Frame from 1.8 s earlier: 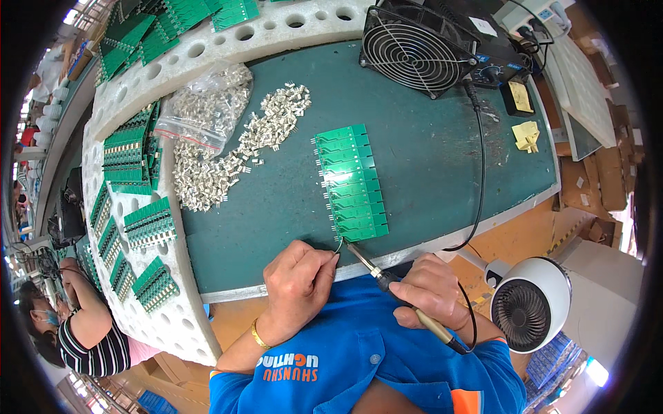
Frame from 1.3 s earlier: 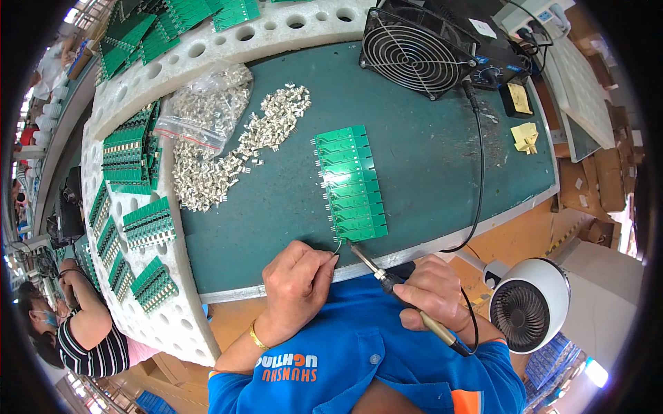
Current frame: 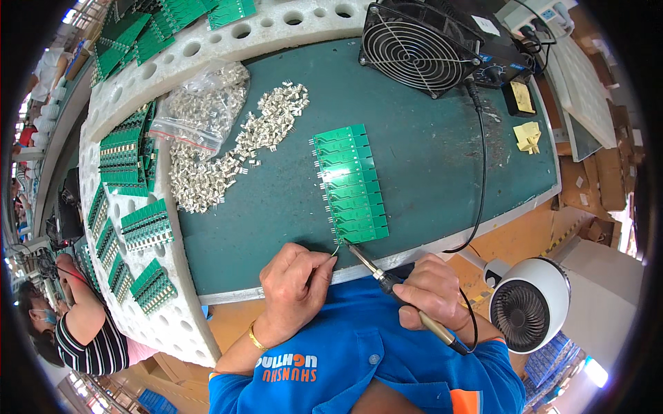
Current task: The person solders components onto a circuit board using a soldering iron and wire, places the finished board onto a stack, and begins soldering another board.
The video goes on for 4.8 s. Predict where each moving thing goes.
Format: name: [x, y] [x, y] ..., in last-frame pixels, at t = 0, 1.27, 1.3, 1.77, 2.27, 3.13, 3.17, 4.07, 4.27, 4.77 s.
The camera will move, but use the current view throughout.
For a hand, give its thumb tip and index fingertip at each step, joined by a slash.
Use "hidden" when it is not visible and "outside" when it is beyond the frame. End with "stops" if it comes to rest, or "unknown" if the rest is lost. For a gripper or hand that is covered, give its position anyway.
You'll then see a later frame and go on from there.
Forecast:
green circuit board panel: [350, 183] [350, 183] [350, 183] [348, 185] [296, 151] [205, 121] [205, 117] [207, 85] [201, 89] [227, 98]
soldering iron: [405, 296] [391, 239] [391, 239] [398, 234] [435, 271] [387, 274] [386, 271] [393, 250] [418, 248] [451, 225]
solder wire: [336, 250] [306, 227] [305, 225] [313, 195] [294, 214] [236, 274] [236, 272] [239, 274] [237, 273] hidden
left hand: [331, 259]/[326, 259] [310, 225]/[309, 211] [311, 221]/[311, 207] [332, 189]/[333, 199] [267, 166]/[279, 178] [186, 146]/[208, 138] [187, 143]/[209, 136] [186, 112]/[207, 117] [182, 112]/[203, 114] [194, 108]/[207, 103]
right hand: [391, 308]/[394, 290] [367, 259]/[375, 243] [367, 259]/[376, 242] [371, 260]/[385, 237] [437, 313]/[425, 279] [398, 302]/[372, 273] [398, 300]/[372, 270] [403, 288]/[378, 250] [423, 293]/[403, 259] [459, 251]/[449, 226]

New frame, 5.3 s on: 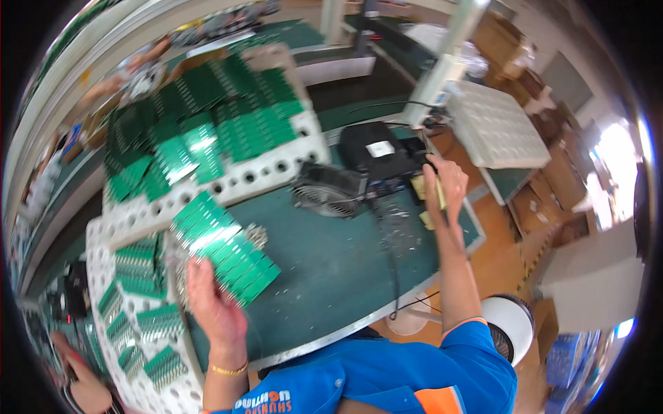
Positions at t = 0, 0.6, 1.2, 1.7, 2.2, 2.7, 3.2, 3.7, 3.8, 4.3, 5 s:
green circuit board panel: [225, 248] [210, 247] [205, 244] [204, 241] [204, 242] [208, 240] [208, 241] [196, 240] [195, 239] [198, 233] [194, 231]
soldering iron: [435, 181] [324, 313] [306, 316] [306, 317] [309, 317] [309, 311] [305, 315] [303, 319] [305, 318] [309, 317] [310, 313]
left hand: [202, 257]/[209, 257] [191, 258]/[202, 251] [187, 258]/[196, 250] [188, 255]/[197, 251] [186, 252]/[198, 252] [189, 254]/[200, 250] [188, 255]/[198, 248] [183, 254]/[192, 250] [181, 253]/[191, 251] [185, 251]/[195, 252] [184, 250]/[196, 254]
right hand: [428, 171]/[430, 159] [332, 327]/[318, 312] [310, 335]/[298, 319] [308, 329]/[297, 319] [310, 333]/[300, 321] [312, 328]/[300, 312] [315, 332]/[302, 315] [315, 348]/[298, 319] [316, 349]/[300, 319] [319, 346]/[306, 318] [314, 334]/[307, 315]

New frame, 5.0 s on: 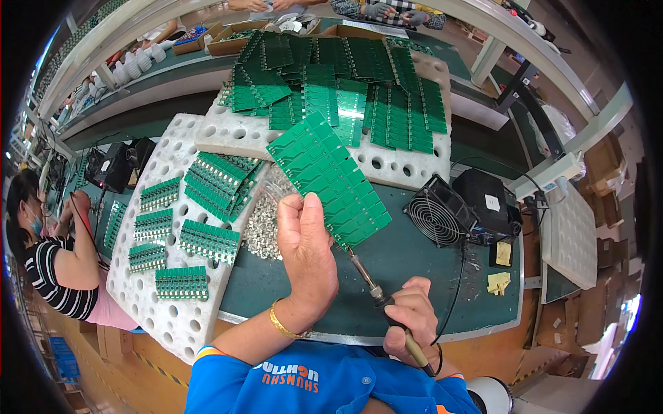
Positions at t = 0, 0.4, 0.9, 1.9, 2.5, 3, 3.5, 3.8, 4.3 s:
green circuit board panel: [329, 181] [332, 186] [347, 199] [360, 216] [364, 219] [363, 222] [352, 238] [356, 266] [356, 288]
soldering iron: [391, 309] [400, 313] [413, 301] [410, 293] [413, 285] [414, 287] [437, 271] [419, 277] [400, 291]
solder wire: hidden hidden [318, 308] [315, 310] [319, 311] [321, 308] [314, 312] [313, 331] [309, 350]
left hand: [309, 192]/[317, 202] [311, 193]/[317, 202] [317, 196]/[323, 202] [338, 209]/[338, 214] [343, 212]/[341, 217] [340, 214]/[340, 218] [327, 229]/[327, 233] [331, 255]/[331, 258] [332, 276]/[334, 279]
right hand: [383, 330]/[386, 309] [397, 336]/[400, 310] [418, 312]/[412, 294] [409, 299]/[403, 287] [410, 289]/[404, 279] [409, 289]/[403, 281] [466, 297]/[434, 274] [384, 285]/[409, 266] [369, 288]/[391, 275]

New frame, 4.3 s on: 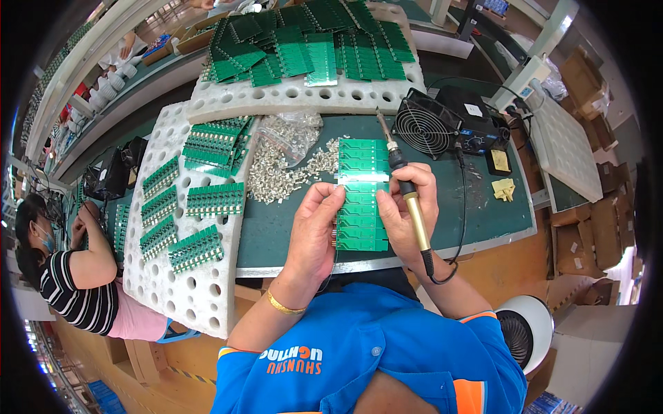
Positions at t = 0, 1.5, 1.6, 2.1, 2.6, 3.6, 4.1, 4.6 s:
green circuit board panel: [363, 195] [352, 191] [351, 190] [358, 199] [374, 202] [372, 181] [378, 175] [376, 177]
soldering iron: [406, 188] [394, 181] [393, 180] [403, 190] [427, 207] [423, 188] [428, 180] [426, 182]
solder wire: [331, 273] [321, 273] [321, 271] hidden hidden hidden hidden [318, 223]
left hand: [337, 187]/[340, 191] [327, 184]/[330, 192] [326, 184]/[329, 191] [328, 192]/[331, 196] [316, 248]/[325, 232] [336, 244]/[335, 226] [343, 236]/[344, 218] [315, 225]/[324, 216]
right hand: [375, 193]/[393, 173] [371, 183]/[381, 166] [370, 183]/[380, 165] [379, 190]/[393, 173] [396, 204]/[416, 193] [392, 192]/[417, 183] [399, 185]/[424, 175] [399, 186]/[423, 175]

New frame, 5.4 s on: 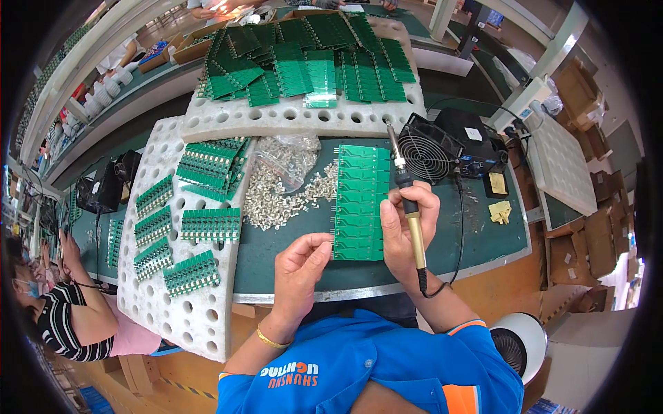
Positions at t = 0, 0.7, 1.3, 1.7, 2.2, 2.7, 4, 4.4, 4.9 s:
green circuit board panel: [362, 203] [362, 193] [365, 191] [334, 187] [318, 187] [335, 180] [323, 184] [324, 188] [315, 183]
soldering iron: [408, 200] [406, 190] [409, 186] [376, 179] [358, 173] [379, 168] [366, 169] [367, 170] [392, 200]
left hand: [324, 245]/[333, 238] [336, 245]/[337, 235] [342, 244]/[343, 235] [300, 243]/[314, 231] [291, 240]/[303, 229] [311, 222]/[318, 217] [294, 194]/[305, 199] [295, 194]/[306, 196] [287, 191]/[295, 190]
right hand: [381, 204]/[401, 189] [376, 199]/[399, 180] [379, 196]/[403, 175] [348, 189]/[368, 168] [331, 184]/[347, 163] [350, 178]/[370, 158] [341, 180]/[354, 161] [341, 182]/[354, 162] [391, 215]/[382, 196]

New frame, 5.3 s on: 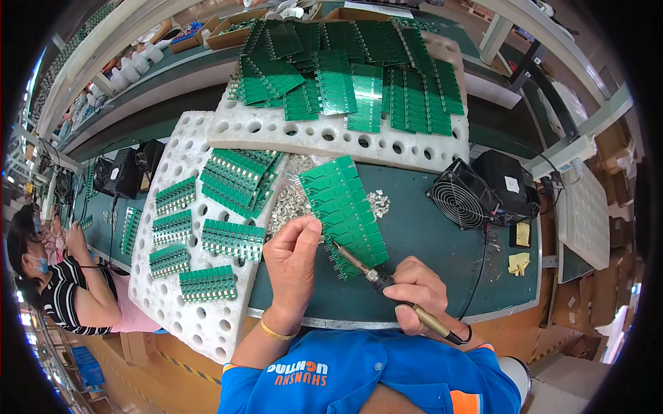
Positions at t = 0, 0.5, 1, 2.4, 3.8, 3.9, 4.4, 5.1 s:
green circuit board panel: [344, 216] [341, 215] [341, 215] [339, 212] [330, 214] [329, 213] [333, 210] [330, 202]
soldering iron: [398, 292] [396, 288] [392, 286] [402, 290] [392, 298] [391, 297] [388, 303] [419, 297]
left hand: [314, 221]/[320, 217] [314, 226]/[320, 221] [314, 221]/[319, 217] [306, 215]/[313, 215] [295, 217]/[301, 217] [294, 218]/[300, 217] [296, 217]/[304, 218] [292, 207]/[297, 206]
right hand: [392, 308]/[388, 290] [389, 301]/[385, 282] [382, 300]/[381, 283] [402, 301]/[398, 284] [389, 307]/[385, 292] [388, 309]/[384, 294] [382, 307]/[378, 302] [412, 303]/[414, 291]

